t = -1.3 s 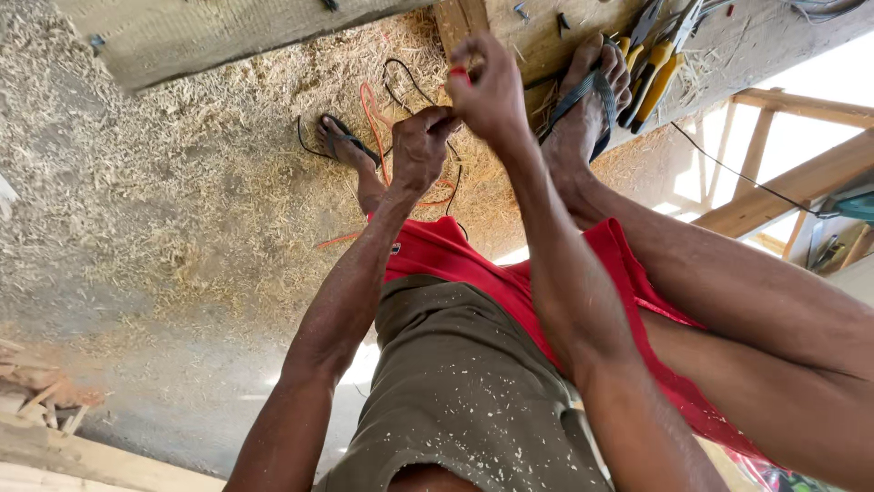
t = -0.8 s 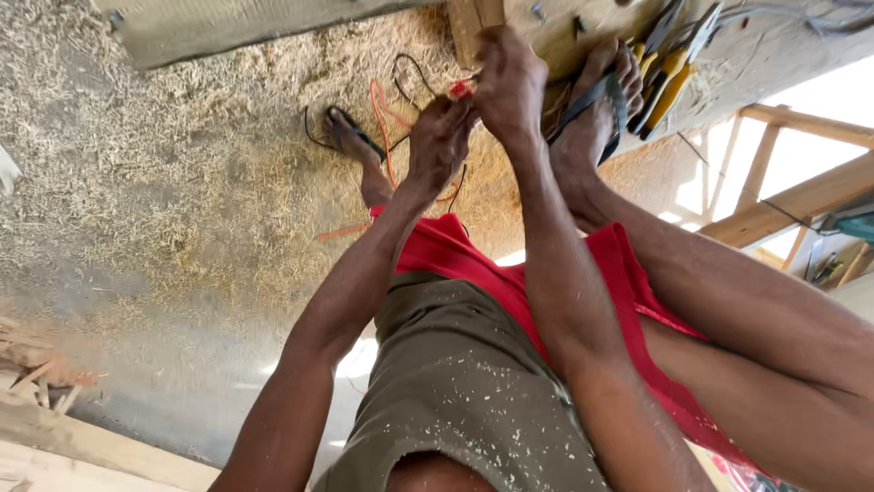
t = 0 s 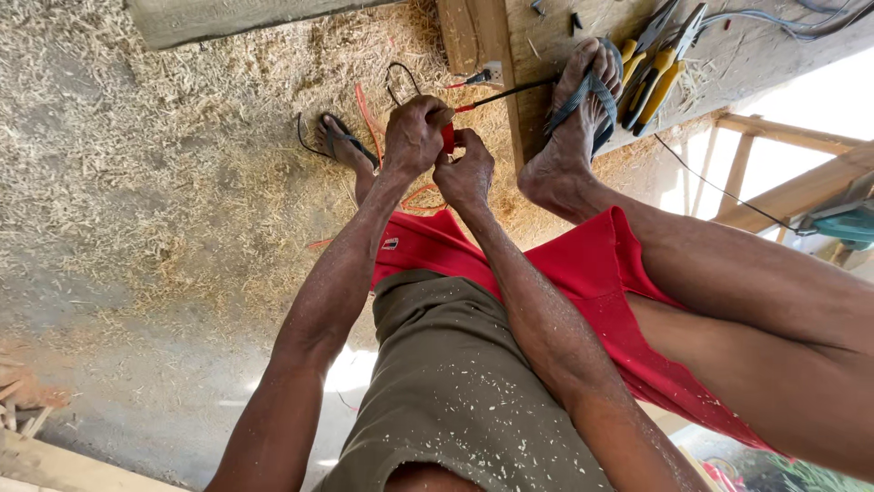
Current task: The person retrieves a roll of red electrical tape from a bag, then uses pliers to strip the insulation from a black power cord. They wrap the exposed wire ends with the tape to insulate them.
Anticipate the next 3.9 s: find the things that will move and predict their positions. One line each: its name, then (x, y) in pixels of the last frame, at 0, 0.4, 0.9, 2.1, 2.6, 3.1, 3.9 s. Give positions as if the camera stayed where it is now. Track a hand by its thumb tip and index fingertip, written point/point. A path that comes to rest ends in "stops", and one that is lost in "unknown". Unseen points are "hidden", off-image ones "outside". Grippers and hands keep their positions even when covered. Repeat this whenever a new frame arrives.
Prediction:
red electrical tape roll: (447, 137) (442, 132) (431, 110) (436, 108) (469, 98) (441, 88) (459, 110)
black power cord: (478, 104) (464, 108) (459, 117) (461, 104) (446, 117) (465, 101) (472, 104)
left hand: (469, 90)/(461, 98) (431, 105)/(435, 105) (452, 124)/(441, 92) (452, 93)/(448, 91) (448, 101)/(451, 98) (463, 85)/(459, 84) (493, 110)/(479, 71)
right hand: (429, 135)/(442, 120) (436, 119)/(441, 128) (440, 62)/(448, 78) (475, 101)/(473, 79) (466, 74)/(474, 52) (480, 82)/(488, 49) (428, 60)/(457, 51)

